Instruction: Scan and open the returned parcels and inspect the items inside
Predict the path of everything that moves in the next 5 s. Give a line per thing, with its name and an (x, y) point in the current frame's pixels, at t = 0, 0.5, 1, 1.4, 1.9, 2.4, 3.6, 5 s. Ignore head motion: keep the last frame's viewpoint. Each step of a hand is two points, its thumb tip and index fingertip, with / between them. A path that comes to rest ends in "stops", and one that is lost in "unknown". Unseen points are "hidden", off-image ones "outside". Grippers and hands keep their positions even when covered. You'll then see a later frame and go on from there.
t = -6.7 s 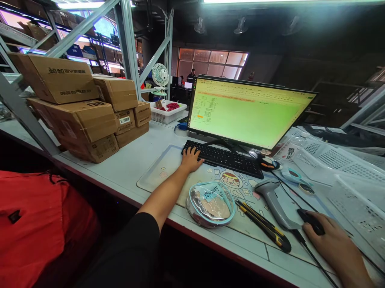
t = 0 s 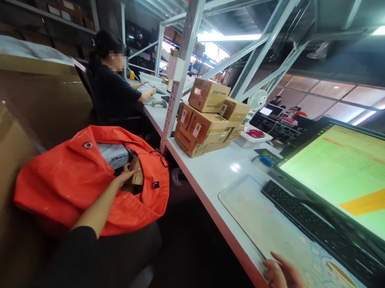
yellow and black utility knife: hidden outside outside outside outside outside outside (340, 279)
taped cardboard parcel with red side: hidden hidden (251, 214) outside (287, 230) (291, 234) (286, 232) (264, 216)

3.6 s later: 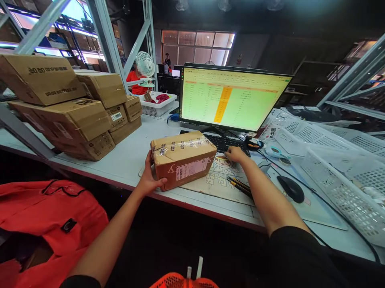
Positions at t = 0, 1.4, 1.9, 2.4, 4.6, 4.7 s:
yellow and black utility knife: (240, 186) (209, 163) (231, 185) (239, 188) hidden (242, 179)
taped cardboard parcel with red side: (183, 160) (172, 160) (163, 153) (178, 167) (172, 162) (171, 162)
left hand: (167, 180)/(149, 150) (165, 133)/(160, 135) (138, 135)/(138, 134) (180, 170)/(178, 160) (183, 168)/(176, 161) (182, 168)/(176, 161)
right hand: (226, 152)/(228, 154) (205, 167)/(206, 152) (225, 189)/(224, 172) (227, 179)/(228, 167) unknown

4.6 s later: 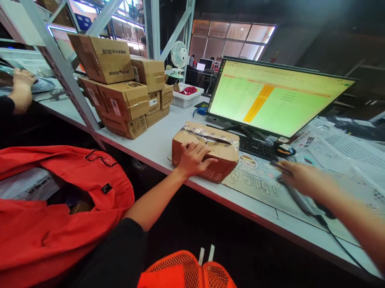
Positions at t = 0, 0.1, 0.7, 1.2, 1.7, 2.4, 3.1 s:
yellow and black utility knife: hidden (272, 182) (270, 190) (270, 190) (270, 190) (270, 190) hidden
taped cardboard parcel with red side: (206, 152) (205, 152) (216, 162) (214, 161) (213, 162) (213, 168) (223, 172)
left hand: (217, 159)/(210, 152) (216, 159)/(209, 152) (228, 171)/(221, 163) (215, 158)/(217, 141) (199, 177)/(206, 173) (188, 138)/(192, 139) (213, 138)/(218, 137)

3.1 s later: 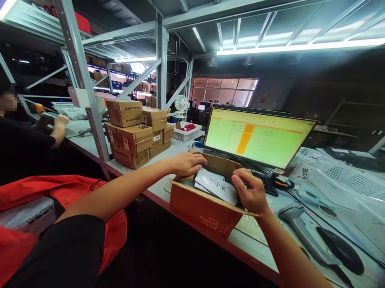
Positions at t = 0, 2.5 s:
taped cardboard parcel with red side: (209, 200) (199, 161)
right hand: (234, 176)/(234, 183) (221, 175)/(225, 175)

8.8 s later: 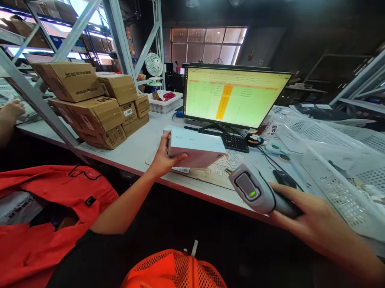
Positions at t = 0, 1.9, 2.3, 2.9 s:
grey barcode scanner: (259, 192) (256, 168) (255, 169) (258, 174)
white product box: (196, 147) (180, 140) (180, 140) (180, 136)
right hand: (266, 205)/(260, 189) (254, 175)/(259, 173) (254, 177)/(260, 175) (257, 182)/(262, 180)

